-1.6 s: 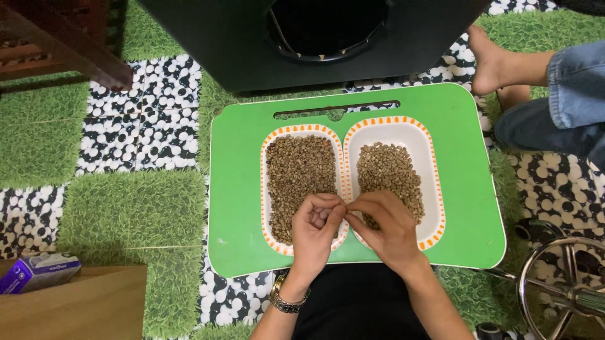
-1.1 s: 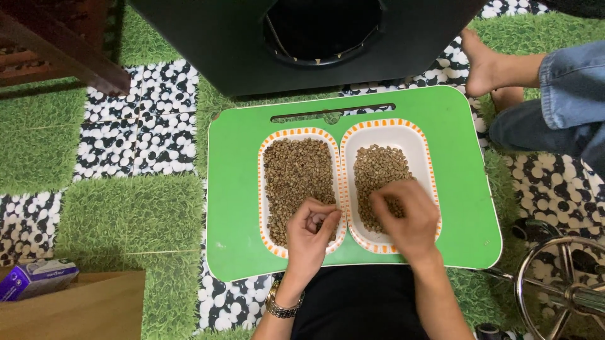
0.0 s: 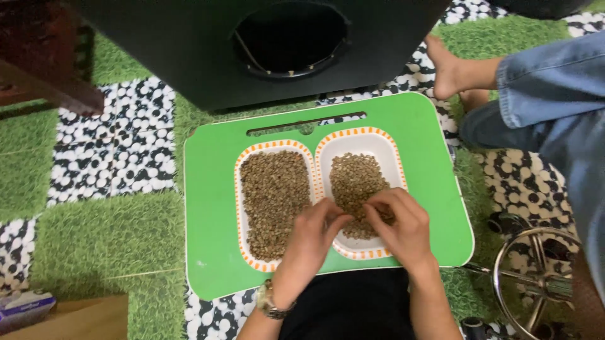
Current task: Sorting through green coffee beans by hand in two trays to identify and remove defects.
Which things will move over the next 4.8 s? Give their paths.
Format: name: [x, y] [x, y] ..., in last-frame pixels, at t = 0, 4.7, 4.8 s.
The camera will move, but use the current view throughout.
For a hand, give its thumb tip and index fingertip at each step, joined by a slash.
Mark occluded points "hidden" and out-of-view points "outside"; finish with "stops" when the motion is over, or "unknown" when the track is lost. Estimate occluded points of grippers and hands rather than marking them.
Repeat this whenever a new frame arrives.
green lap table: [322, 194] [337, 195] [335, 199]
left hand: [349, 220]/[341, 220] [211, 209]/[216, 211] [210, 212]/[214, 214]

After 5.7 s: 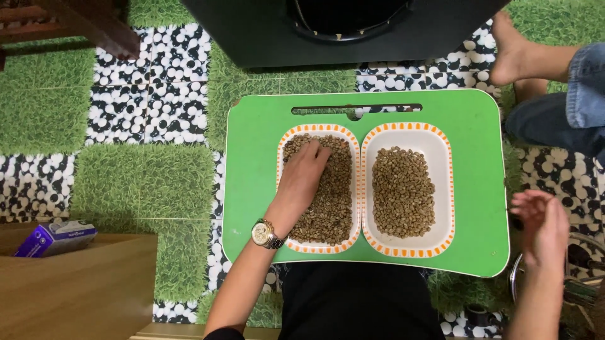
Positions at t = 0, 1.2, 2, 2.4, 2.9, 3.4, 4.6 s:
left hand: [322, 166]/[327, 156] [321, 200]/[323, 194] [327, 217]/[323, 203] [371, 226]/[375, 215] [393, 211]/[407, 194] [319, 195]/[307, 179] [311, 189]/[315, 182]
right hand: [552, 194]/[529, 192] [344, 162]/[338, 161] [364, 184]/[366, 176] [398, 209]/[403, 197] [402, 221]/[404, 212] [383, 206]/[386, 195] [330, 181]/[329, 178]

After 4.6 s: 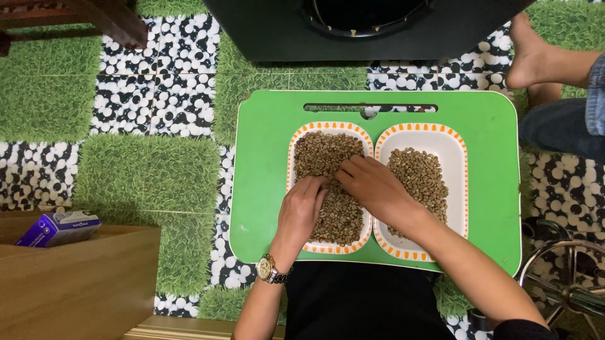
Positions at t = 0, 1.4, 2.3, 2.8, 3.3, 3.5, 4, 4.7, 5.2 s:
left hand: [324, 188]/[328, 182] [329, 201]/[328, 197] [412, 217]/[409, 215] [421, 223]/[420, 214] [351, 198]/[348, 190] [327, 198]/[321, 186] [319, 198]/[321, 192] [327, 197]/[327, 195] [336, 204]/[335, 199]
right hand: [343, 182]/[343, 179] [381, 204]/[383, 198] [424, 208]/[421, 198] [426, 209]/[426, 201] [398, 204]/[401, 193] [364, 201]/[365, 182] [352, 191]/[346, 184] [343, 190]/[343, 183] [344, 193]/[344, 186]

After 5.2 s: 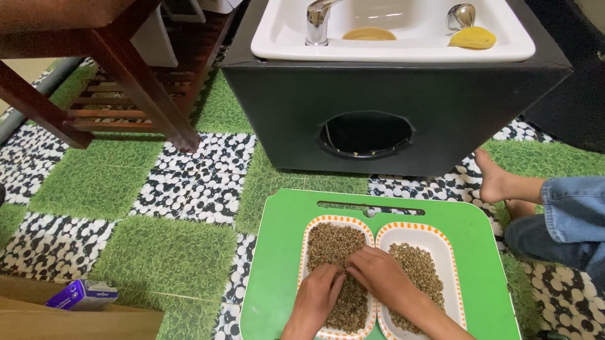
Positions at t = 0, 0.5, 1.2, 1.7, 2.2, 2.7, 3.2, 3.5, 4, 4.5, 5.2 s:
left hand: [342, 279]/[341, 274] [341, 277]/[343, 271] [337, 275]/[337, 270] [339, 280]/[339, 276] [364, 286]/[365, 280] [399, 297]/[401, 291] [406, 303]/[404, 295] [404, 300]/[401, 290] [332, 278]/[327, 263] [329, 275]/[329, 267] [329, 271]/[331, 263]
right hand: [349, 271]/[349, 265] [348, 273]/[348, 267] [349, 273]/[347, 267] [351, 274]/[346, 266] [393, 285]/[390, 275] [402, 296]/[404, 293] [418, 297]/[423, 294] [420, 294]/[421, 290] [370, 287]/[373, 266] [349, 281]/[351, 267] [346, 271]/[347, 260]

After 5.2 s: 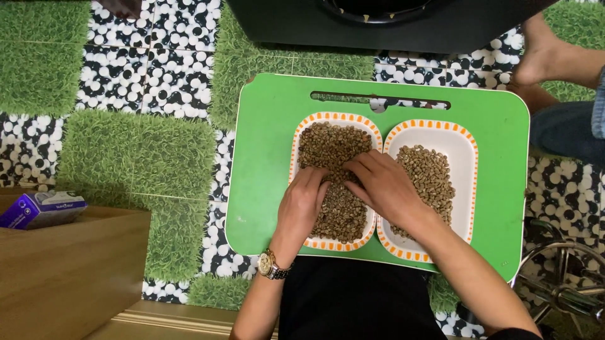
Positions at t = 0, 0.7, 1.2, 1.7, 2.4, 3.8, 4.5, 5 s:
left hand: [326, 182]/[329, 173] [326, 183]/[330, 179] [327, 184]/[330, 181] [328, 184]/[331, 180] [398, 201]/[403, 196] [317, 166]/[322, 162] [311, 170]/[319, 166] [327, 176]/[331, 175]
right hand: [346, 180]/[348, 166] [346, 178]/[345, 172] [346, 178]/[346, 174] [363, 184]/[357, 177] [445, 187]/[444, 180] [420, 190]/[423, 184] [417, 190]/[418, 186] [396, 190]/[396, 182]

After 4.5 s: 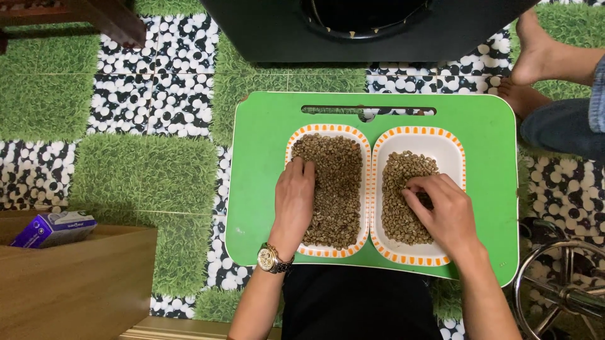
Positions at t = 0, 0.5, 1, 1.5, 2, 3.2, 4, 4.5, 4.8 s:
left hand: [305, 175]/[312, 171] [319, 180]/[323, 179] [315, 192]/[319, 188] [308, 191]/[313, 187] [324, 193]/[329, 188] [384, 191]/[393, 178] [304, 180]/[307, 175] [301, 167]/[308, 160] [300, 166]/[310, 159]
right hand: [408, 191]/[409, 186] [387, 191]/[387, 184] [339, 172]/[339, 168] [337, 170]/[343, 169] [383, 167]/[390, 162] [420, 171]/[423, 164] [389, 160]/[393, 153] [365, 166]/[366, 160] [342, 169]/[346, 162]

